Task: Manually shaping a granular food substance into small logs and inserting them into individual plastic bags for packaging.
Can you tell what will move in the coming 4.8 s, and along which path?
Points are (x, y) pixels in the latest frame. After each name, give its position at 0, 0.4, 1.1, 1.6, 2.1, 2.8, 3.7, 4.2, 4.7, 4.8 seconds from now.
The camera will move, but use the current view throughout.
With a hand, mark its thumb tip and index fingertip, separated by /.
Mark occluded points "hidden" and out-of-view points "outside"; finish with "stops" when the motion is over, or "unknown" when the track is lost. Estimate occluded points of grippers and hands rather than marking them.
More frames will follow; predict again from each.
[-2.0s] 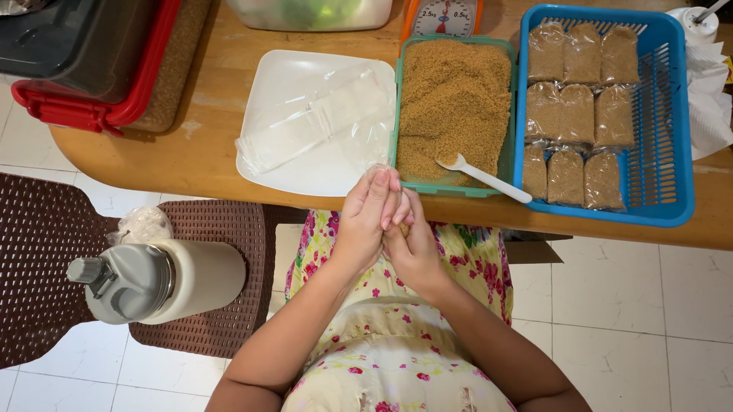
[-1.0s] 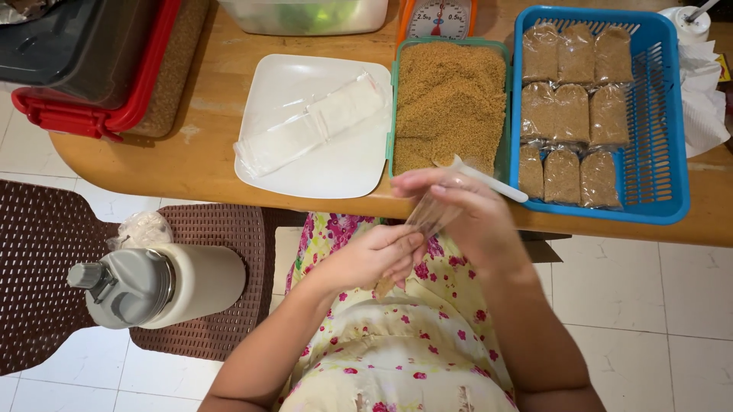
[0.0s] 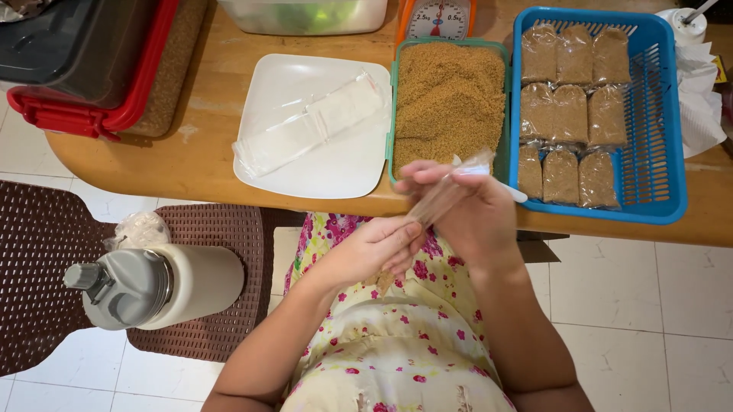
clear plastic bag of brown sugar: (396, 254) (398, 252) (434, 219) (391, 205) (402, 213) (399, 212) (402, 218) (401, 212) (389, 210) (395, 215)
left hand: (418, 227)/(420, 254) (414, 226)/(423, 250) (424, 234)/(444, 237) (372, 171)/(390, 191) (389, 188)/(414, 201) (384, 181)/(409, 203) (388, 191)/(410, 214) (380, 174)/(398, 203) (371, 167)/(389, 195) (380, 171)/(398, 201)
right hand: (454, 175)/(415, 176) (416, 202)/(390, 215) (438, 183)/(408, 205) (386, 232)/(379, 227) (397, 225)/(383, 212) (405, 218)/(394, 216) (405, 219)/(403, 214) (402, 214)/(388, 210) (398, 219)/(393, 225) (396, 218)/(385, 218)

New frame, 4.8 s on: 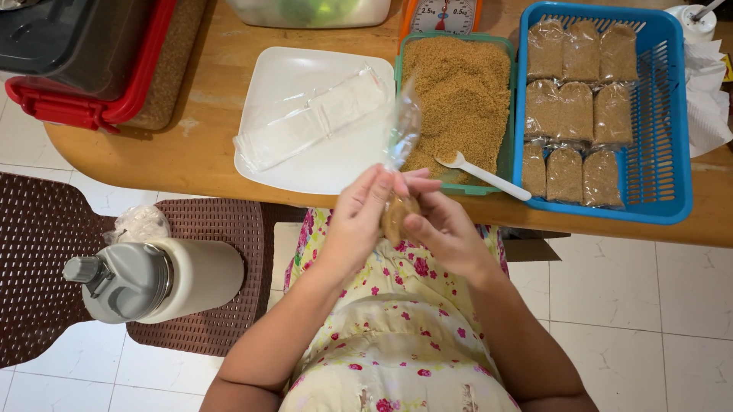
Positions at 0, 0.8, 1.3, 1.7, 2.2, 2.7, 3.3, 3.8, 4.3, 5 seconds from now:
clear plastic bag of brown sugar: (399, 213) (403, 207) (394, 202) (384, 203) (395, 207) (403, 211) (396, 234) (392, 227) (380, 215) (397, 202)
left hand: (383, 169)/(402, 199) (389, 166)/(405, 194) (375, 157)/(392, 182) (365, 154)/(380, 175) (378, 164)/(392, 186) (410, 180)/(429, 205) (403, 232)/(398, 248) (389, 224)/(388, 233) (375, 216)/(369, 227) (415, 167)/(424, 158)
right hand: (399, 216)/(388, 215) (386, 216)/(406, 231) (387, 225)/(395, 232) (395, 224)/(383, 248) (380, 240)/(395, 249) (395, 214)/(390, 223) (408, 258)/(429, 203) (403, 228)/(418, 240) (429, 226)/(439, 223) (395, 211)/(393, 225)

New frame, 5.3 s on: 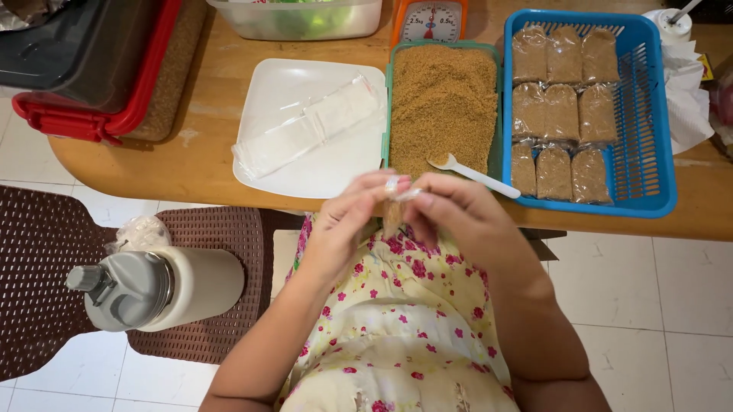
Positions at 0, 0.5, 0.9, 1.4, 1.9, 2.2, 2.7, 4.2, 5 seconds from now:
clear plastic bag of brown sugar: (393, 213) (402, 207) (385, 191) (394, 199) (406, 216) (400, 226) (399, 211) (399, 225) (407, 233)
left hand: (373, 192)/(403, 192) (403, 230)/(410, 209) (403, 222)/(402, 202) (407, 223)/(411, 200) (410, 221)/(410, 210) (409, 222)/(407, 202) (409, 188)/(406, 160) (407, 235)/(408, 195) (412, 231)/(420, 207)
right hand: (417, 197)/(404, 223) (414, 190)/(414, 216) (402, 205)/(401, 183) (422, 194)/(436, 170) (419, 202)/(435, 175) (411, 206)/(420, 191) (412, 198)/(400, 199) (408, 196)/(410, 195) (434, 149)/(409, 152)

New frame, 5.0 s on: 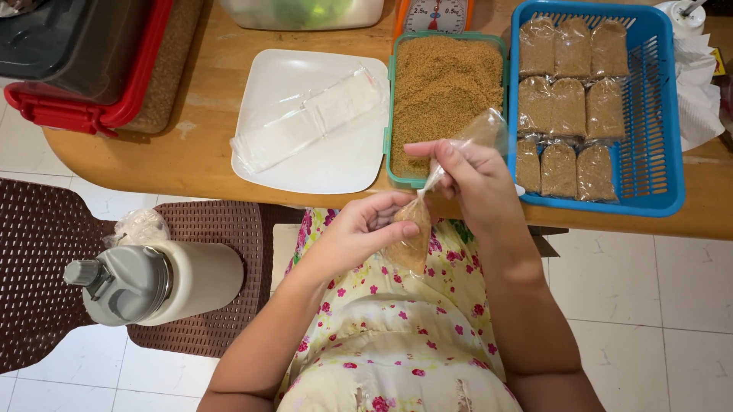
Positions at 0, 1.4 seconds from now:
clear plastic bag of brown sugar: (410, 229) (392, 187)
left hand: (414, 227)/(423, 203) (381, 171)/(389, 169)
right hand: (439, 143)/(413, 147) (398, 212)/(398, 216)

